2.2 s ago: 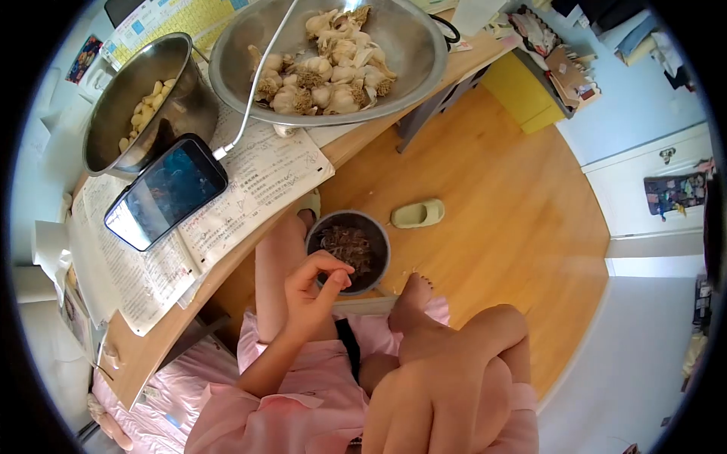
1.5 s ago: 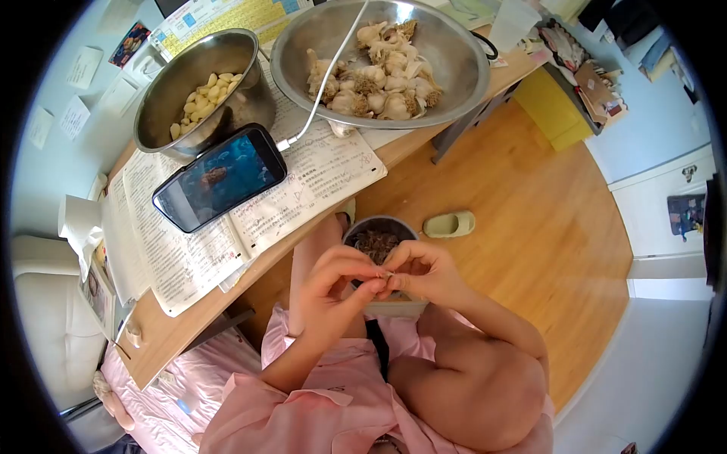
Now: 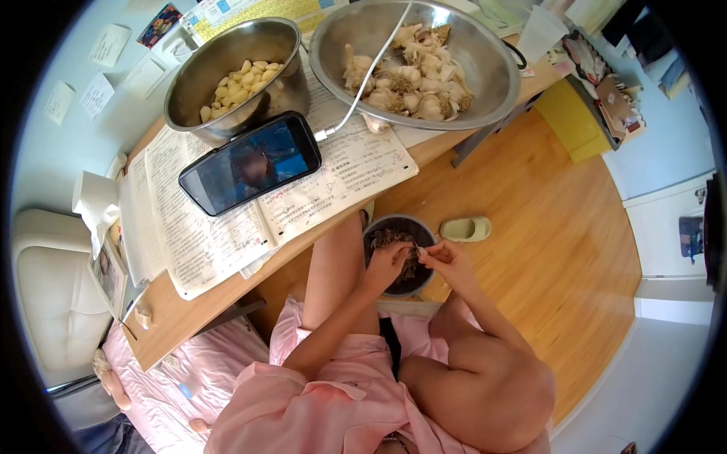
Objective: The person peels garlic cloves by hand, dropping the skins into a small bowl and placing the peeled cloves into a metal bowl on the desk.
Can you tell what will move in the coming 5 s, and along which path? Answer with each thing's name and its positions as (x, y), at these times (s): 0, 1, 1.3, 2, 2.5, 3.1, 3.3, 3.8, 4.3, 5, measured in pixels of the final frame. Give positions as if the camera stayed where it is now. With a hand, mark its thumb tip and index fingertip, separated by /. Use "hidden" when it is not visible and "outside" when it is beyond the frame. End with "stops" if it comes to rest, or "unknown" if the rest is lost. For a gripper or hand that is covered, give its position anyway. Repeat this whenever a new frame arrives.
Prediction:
garlic clove: (421, 252) (415, 268) (414, 269) (410, 270) (412, 264) (427, 242) (423, 246) (425, 247) (420, 252) (417, 253)
left hand: (406, 250)/(407, 245) (410, 267)/(408, 265) (416, 259)/(411, 258) (409, 269)/(403, 265) (409, 264)/(405, 260) (412, 269)/(413, 262) (399, 261)/(395, 258) (401, 257)/(392, 256) (411, 252)/(412, 246) (414, 257)/(413, 259)
right hand: (426, 257)/(428, 251) (421, 268)/(411, 268) (425, 260)/(415, 261) (418, 269)/(410, 271) (421, 260)/(410, 263) (436, 243)/(424, 242) (435, 244)/(423, 245) (436, 244)/(426, 242) (431, 250)/(422, 251) (423, 255)/(422, 254)

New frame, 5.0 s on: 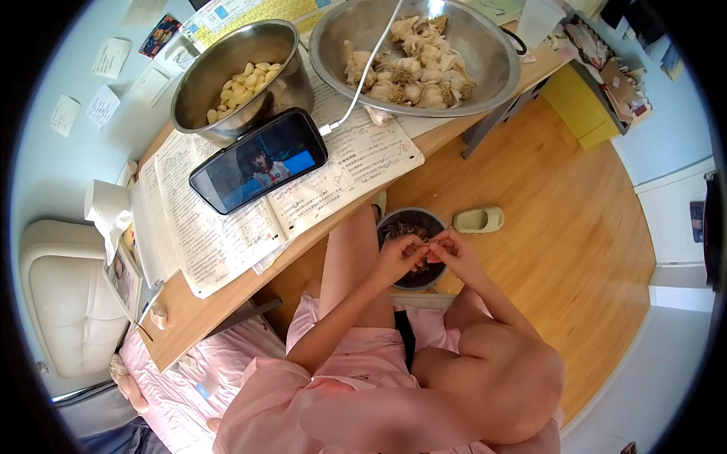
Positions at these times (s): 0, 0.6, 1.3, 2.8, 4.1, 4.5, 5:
garlic clove: (428, 244) (425, 256) (435, 242) (438, 248) (473, 234) (459, 245) (461, 273)
left hand: (426, 248)/(425, 250) (421, 252)/(417, 261) (427, 234)/(426, 246) (432, 240)/(427, 247) (420, 242)/(414, 245) (434, 250)/(434, 248) (452, 278)/(450, 286)
right hand: (434, 245)/(434, 244) (431, 256)/(429, 258) (444, 242)/(440, 244) (442, 254)/(444, 249) (486, 232)/(473, 223) (479, 250)/(469, 239) (469, 279)/(465, 260)

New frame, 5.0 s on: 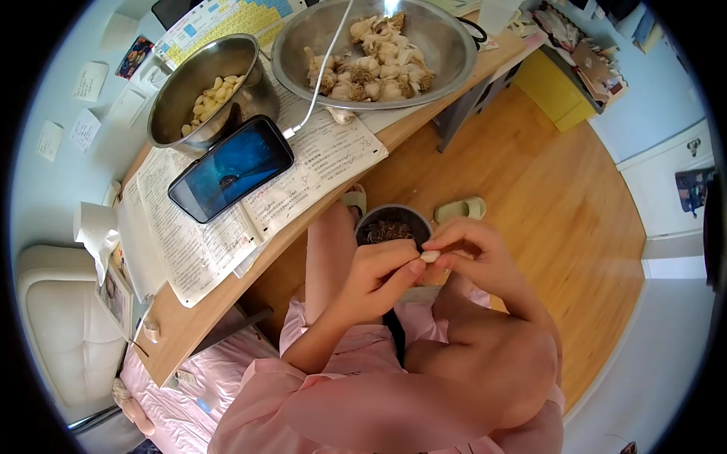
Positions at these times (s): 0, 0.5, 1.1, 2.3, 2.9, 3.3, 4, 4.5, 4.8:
garlic clove: (429, 257) (423, 254) (443, 218) (432, 244) (446, 261) (429, 254) (420, 242) stops
left hand: (420, 262)/(420, 270) (419, 257)/(413, 267) (387, 233)/(384, 251) (434, 258)/(418, 252) (442, 274)/(434, 270) (423, 260)/(421, 259) (411, 238)/(407, 236) (414, 243)/(416, 233) (412, 238)/(415, 233)
right hand: (439, 262)/(432, 244) (436, 261)/(429, 244) (449, 227)/(442, 209) (440, 238)/(426, 238) (454, 256)/(442, 255) (434, 250)/(422, 244) (428, 249)/(426, 224) (431, 249)/(432, 235) (431, 248)/(430, 236)

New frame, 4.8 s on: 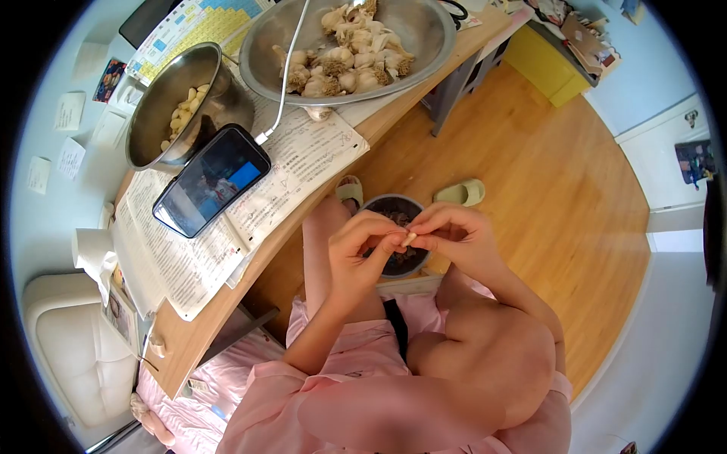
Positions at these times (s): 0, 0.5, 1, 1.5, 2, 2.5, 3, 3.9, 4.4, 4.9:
garlic clove: (409, 238) (413, 232) (411, 230) (419, 237) (419, 248) (422, 255) (415, 259) (423, 248) (426, 246) (421, 254)
left hand: (400, 235)/(403, 230) (395, 232)/(393, 228) (394, 231)/(385, 229) (394, 234)/(386, 233) (405, 250)/(394, 249) (415, 248)/(411, 256) (405, 246)/(408, 256) (418, 257)/(408, 245) (415, 259)/(403, 244) (412, 259)/(409, 249)
right hand: (421, 245)/(419, 232) (422, 237)/(412, 223) (420, 233)/(412, 220) (425, 244)/(421, 227) (425, 253)/(422, 239) (422, 259)/(427, 248) (421, 259)/(424, 248) (427, 260)/(422, 245) (426, 262)/(422, 243) (422, 269)/(421, 245)

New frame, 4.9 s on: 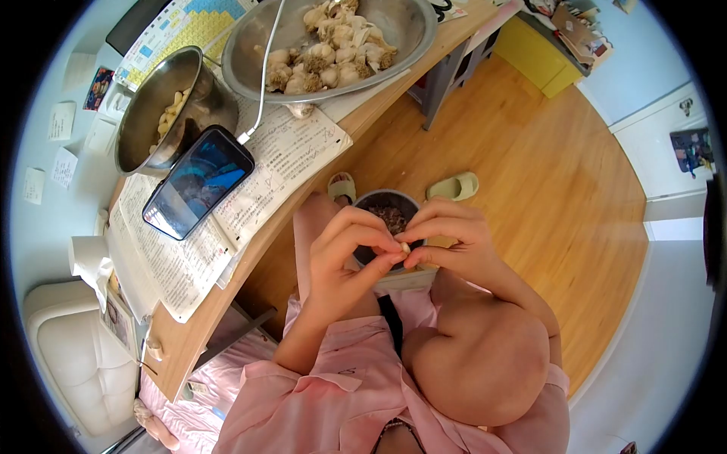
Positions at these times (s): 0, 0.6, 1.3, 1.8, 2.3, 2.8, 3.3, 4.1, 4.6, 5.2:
garlic clove: (406, 247) (400, 246) (410, 227) (401, 225) (407, 232) (403, 247) (402, 246) (400, 243) (414, 231) (410, 228)
left hand: (396, 253)/(393, 243) (389, 251)/(388, 241) (369, 237)/(366, 230) (379, 235)/(368, 226) (399, 243)/(390, 224) (393, 255)/(389, 245) (392, 254)/(385, 244) (385, 248)/(382, 242) (370, 229)/(367, 224) (389, 225)/(381, 225)
right hand: (407, 263)/(405, 238) (404, 257)/(400, 237) (418, 235)/(411, 216) (407, 237)/(401, 218) (413, 244)/(414, 220) (409, 252)/(409, 239) (408, 253)/(406, 240) (409, 251)/(405, 234) (416, 241)/(414, 220) (414, 238)/(411, 218)

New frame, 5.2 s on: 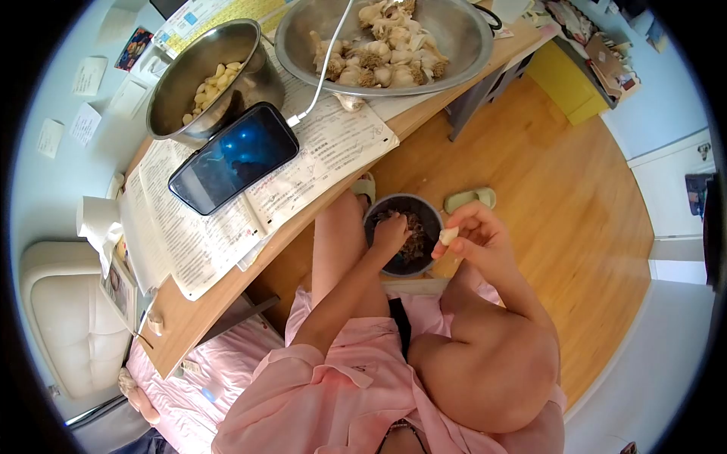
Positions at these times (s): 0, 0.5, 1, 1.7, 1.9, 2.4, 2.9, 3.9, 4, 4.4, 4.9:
garlic clove: (449, 235) (443, 243) (434, 250) (447, 260) (450, 262) (454, 257) (455, 256) (451, 254) (451, 254) (447, 254) (444, 255)
left hand: (410, 230)/(402, 228) (430, 245)/(423, 240) (441, 261)/(438, 260) (440, 267)/(436, 267) (442, 269)/(434, 261) (441, 275)/(436, 263) (437, 272)/(440, 259) (440, 270)/(439, 260) (440, 268)/(440, 260) (439, 267)/(441, 258) (438, 261)/(437, 248)
right hand: (451, 244)/(451, 225) (450, 238)/(450, 236) (440, 255)/(441, 241) (451, 266)/(441, 249) (450, 278)/(443, 255) (454, 268)/(446, 248) (452, 262)/(452, 246) (451, 256)/(449, 251) (451, 255)/(448, 252) (450, 255)/(447, 254) (447, 244)/(443, 256)

